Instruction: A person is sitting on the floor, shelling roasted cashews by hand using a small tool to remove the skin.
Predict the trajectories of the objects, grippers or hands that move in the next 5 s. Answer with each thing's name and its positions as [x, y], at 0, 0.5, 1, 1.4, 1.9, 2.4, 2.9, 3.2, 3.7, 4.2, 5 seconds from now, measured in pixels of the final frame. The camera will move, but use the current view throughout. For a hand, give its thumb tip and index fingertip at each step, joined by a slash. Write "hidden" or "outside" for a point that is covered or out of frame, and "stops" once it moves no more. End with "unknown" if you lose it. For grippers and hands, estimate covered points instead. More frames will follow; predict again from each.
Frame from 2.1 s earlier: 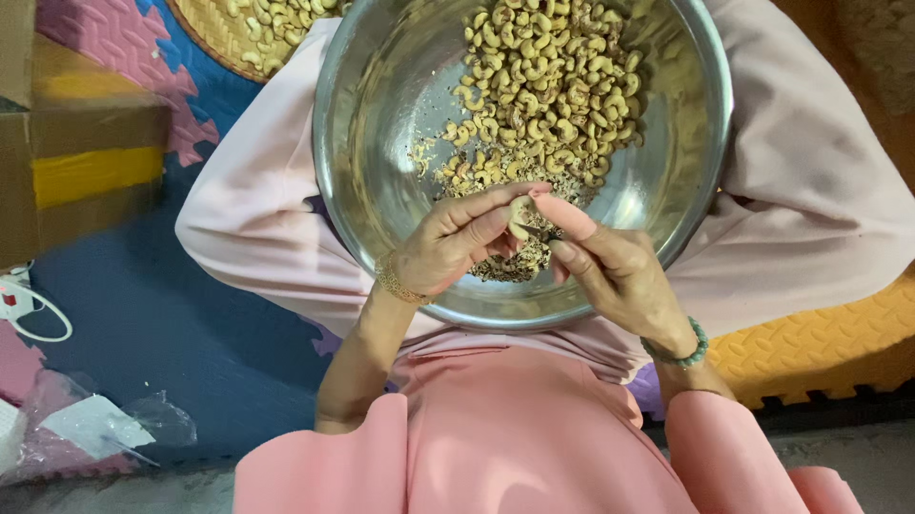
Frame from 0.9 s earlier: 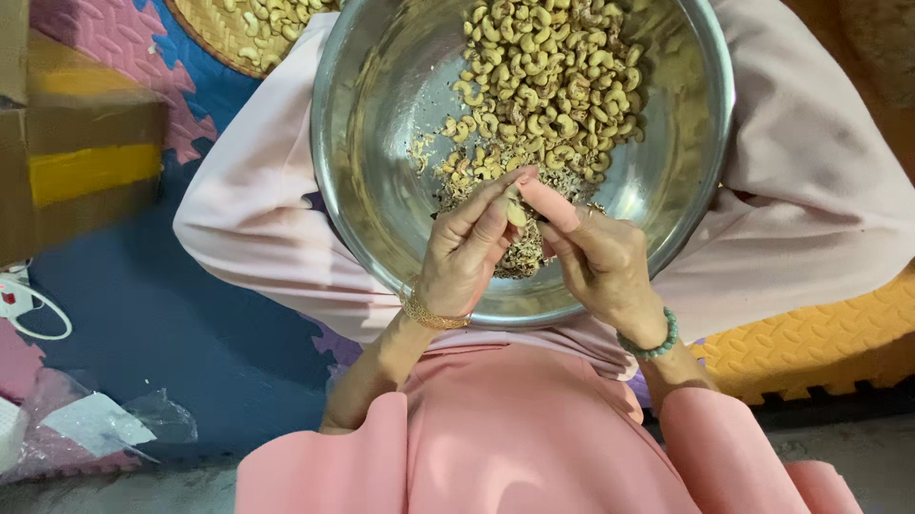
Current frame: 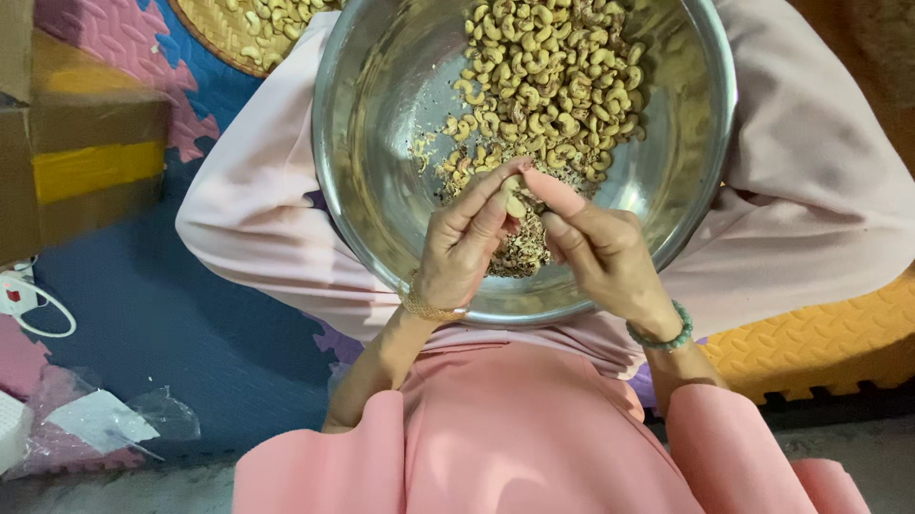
cashew nut: [513, 198] [512, 197] [507, 187] [513, 186] [514, 192] [498, 180] [500, 179] [505, 177] stops
small peeling knife: [536, 207] [531, 207] [568, 194] [535, 205] [539, 199] [546, 198] [529, 217] [524, 214] [524, 213] [521, 213] [519, 205]
left hand: [501, 201]/[520, 157] [499, 206]/[510, 159] [489, 199]/[510, 156] [499, 204]/[510, 160] [502, 208]/[509, 168] [475, 193]/[486, 163] [470, 190]/[481, 165] [476, 196]/[488, 167] [481, 198]/[490, 164] [481, 196]/[491, 156] [494, 197]/[488, 159]
right hand: [553, 218]/[534, 176] [542, 206]/[525, 164] [580, 202]/[553, 175] [537, 216]/[532, 171] [547, 205]/[529, 164] [560, 214]/[542, 174] [537, 221]/[528, 160] [536, 221]/[532, 158] [529, 218]/[520, 156] [527, 219]/[525, 155] [521, 211]/[522, 151]

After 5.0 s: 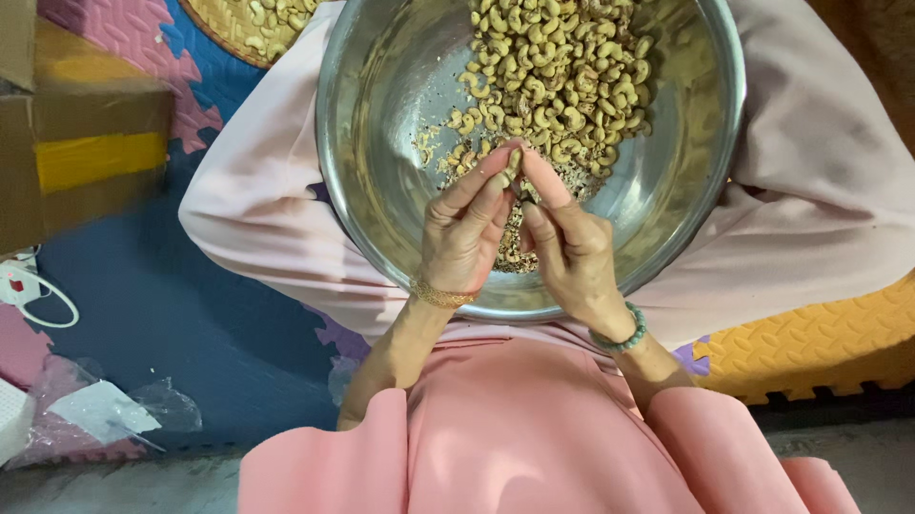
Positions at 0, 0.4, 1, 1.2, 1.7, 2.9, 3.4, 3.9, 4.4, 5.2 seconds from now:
cashew nut: [512, 166] [508, 165] [499, 169] [503, 178] [505, 194] [520, 181] [516, 184] [516, 190] [511, 194] [509, 201]
small peeling knife: [525, 198] [523, 204] [529, 195] [564, 178] [538, 245] [556, 206] [545, 209] [540, 213] [532, 218] [541, 212]
left hand: [499, 190]/[493, 152] [495, 193]/[490, 159] [490, 177]/[491, 148] [481, 179]/[492, 150] [487, 195]/[506, 158] [506, 206]/[517, 151] [512, 212]/[522, 156] [507, 220]/[510, 167] [501, 217]/[505, 167] [497, 222]/[505, 175]
right hand: [526, 204]/[529, 143] [527, 206]/[524, 144] [541, 202]/[526, 158] [578, 191]/[557, 156] [552, 250]/[523, 219] [576, 214]/[544, 171] [555, 219]/[533, 175] [550, 227]/[539, 178] [537, 227]/[525, 193] [550, 221]/[525, 187]

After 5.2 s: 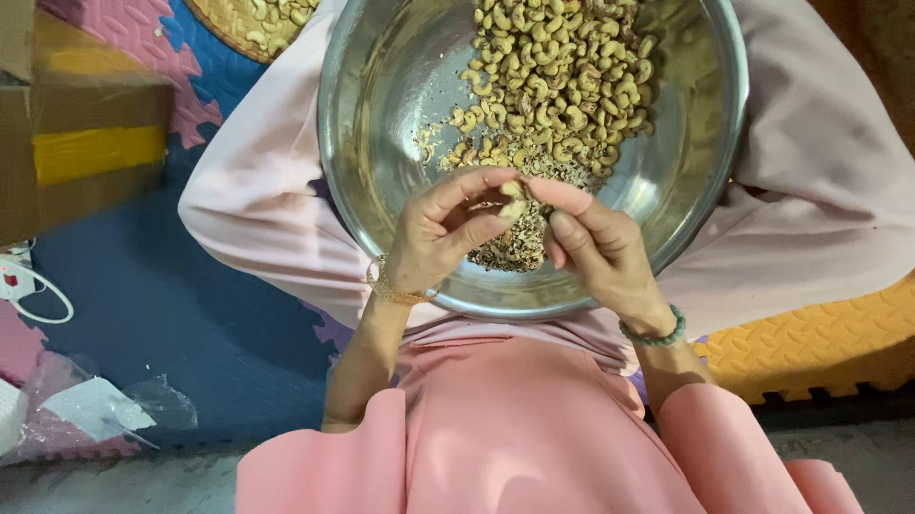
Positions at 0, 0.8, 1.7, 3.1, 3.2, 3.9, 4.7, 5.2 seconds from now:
cashew nut: hidden hidden hidden hidden hidden [493, 161] [520, 189] [528, 191]
small peeling knife: [545, 210] [533, 215] [527, 222] [591, 223] [589, 230] [561, 210] [548, 217] [548, 214]
left hand: [501, 220]/[509, 173] [493, 223]/[505, 173] [485, 214]/[503, 169] [472, 118]/[475, 93] [458, 130]/[466, 104] [484, 176]/[493, 136] [515, 207]/[522, 161] [519, 218]/[521, 170]
right hand: [554, 219]/[529, 184] [548, 229]/[524, 190] [538, 229]/[515, 187] [567, 225]/[569, 217] [561, 233]/[594, 248] [569, 216]/[549, 181] [558, 227]/[535, 189] [551, 226]/[546, 178]

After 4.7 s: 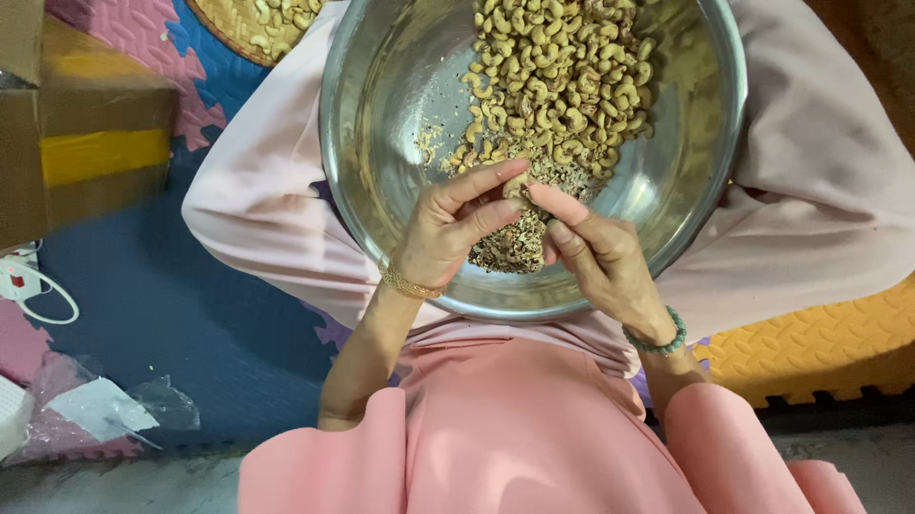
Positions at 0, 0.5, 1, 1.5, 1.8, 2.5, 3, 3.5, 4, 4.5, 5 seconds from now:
small peeling knife: [545, 217] [545, 214] [540, 215] [538, 216] [540, 218] [536, 215] [536, 214] [549, 200] [544, 210] [550, 223] [537, 234]
left hand: [512, 207]/[519, 161] [515, 217]/[517, 170] [519, 225]/[517, 175] [514, 227]/[513, 180] [514, 229]/[516, 180] [509, 224]/[509, 178] [505, 220]/[507, 178] [510, 222]/[515, 179] [498, 213]/[508, 165] [487, 206]/[497, 170] [486, 208]/[499, 161]
right hand: [555, 227]/[532, 189] [548, 225]/[542, 178] [537, 223]/[531, 174] [542, 223]/[528, 179] [543, 228]/[531, 183] [539, 226]/[525, 178] [540, 223]/[527, 167] [562, 205]/[536, 173] [556, 221]/[531, 184] [561, 236]/[538, 197] [550, 244]/[524, 207]

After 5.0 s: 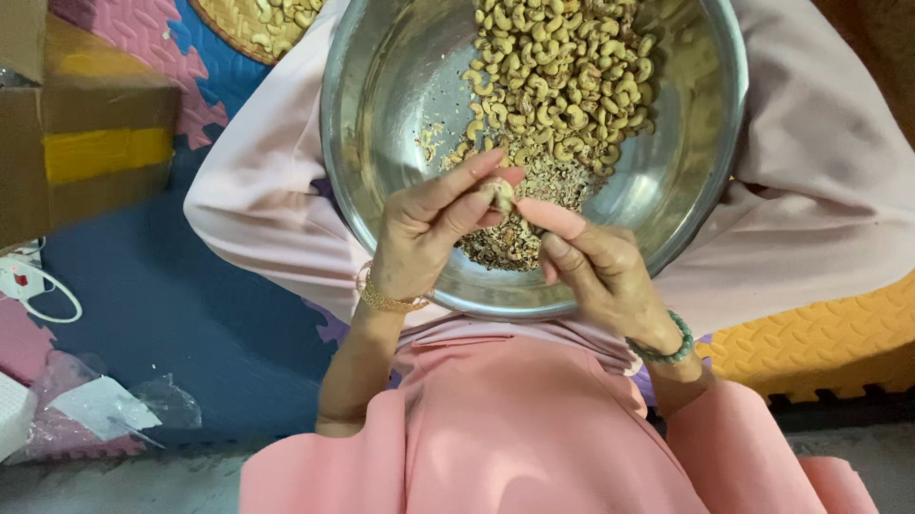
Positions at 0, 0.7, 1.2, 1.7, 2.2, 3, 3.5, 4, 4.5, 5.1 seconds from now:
cashew nut: [499, 193] [504, 197] [508, 201] [506, 202] [502, 205] stops
small peeling knife: [536, 230] [532, 230] [531, 232] [530, 227] [529, 224] [536, 246] [529, 243] [525, 244] [523, 250] [519, 242]
left hand: [485, 204]/[498, 157] [487, 201]/[499, 167] [492, 202]/[503, 169] [491, 214]/[501, 177] [495, 225]/[500, 181] [496, 234]/[498, 190] [489, 224]/[501, 190] [487, 213]/[505, 187] stops
right hand: [549, 240]/[523, 203] [549, 239]/[523, 201] [545, 240]/[520, 207] [541, 234]/[519, 200] [541, 230]/[518, 198] [540, 254]/[526, 207] [543, 253]/[520, 218] [538, 252]/[512, 222] [536, 251]/[531, 191] [533, 249]/[511, 218]

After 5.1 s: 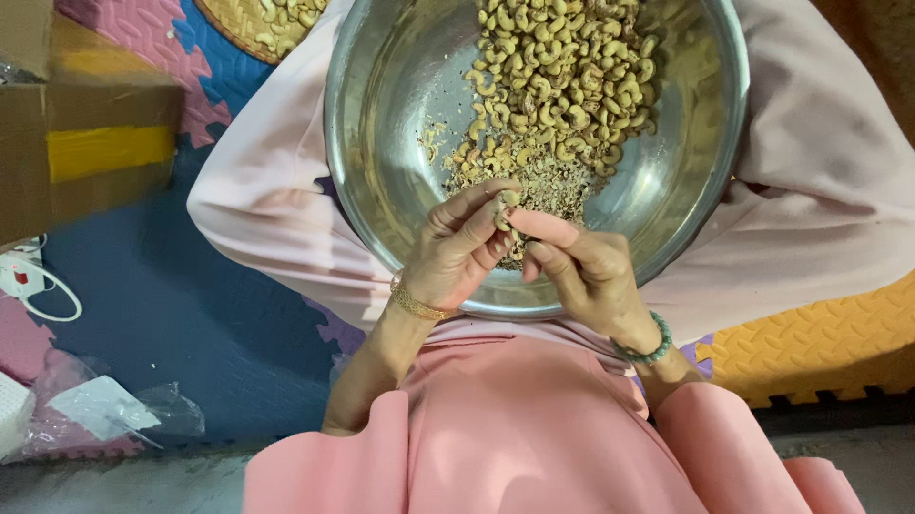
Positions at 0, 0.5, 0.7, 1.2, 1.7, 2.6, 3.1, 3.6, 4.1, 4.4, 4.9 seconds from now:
cashew nut: [505, 208] [504, 211] [503, 217] [500, 217] [497, 216] [501, 208] [529, 214] [516, 197] stops
small peeling knife: [522, 238] [526, 231] [523, 239] [517, 238] [515, 223] [530, 216] [523, 198] [538, 213] [533, 232] [532, 229] [535, 223]
left hand: [495, 210]/[505, 182] [495, 210]/[507, 180] [495, 215]/[508, 187] [491, 216]/[507, 189] [492, 212]/[502, 186] [489, 206]/[512, 176] [504, 216]/[527, 196] [503, 205]/[519, 173] [495, 200]/[512, 165] [494, 207]/[505, 176] [499, 210]/[504, 174]
right hand: [536, 246]/[514, 215] [533, 236]/[515, 205] [537, 240]/[526, 183] [529, 244]/[517, 194] [524, 235]/[510, 215] [546, 229]/[526, 186] [551, 222]/[526, 179] [552, 225]/[529, 186] [544, 242]/[534, 229] [542, 240]/[532, 204] [551, 228]/[528, 203]

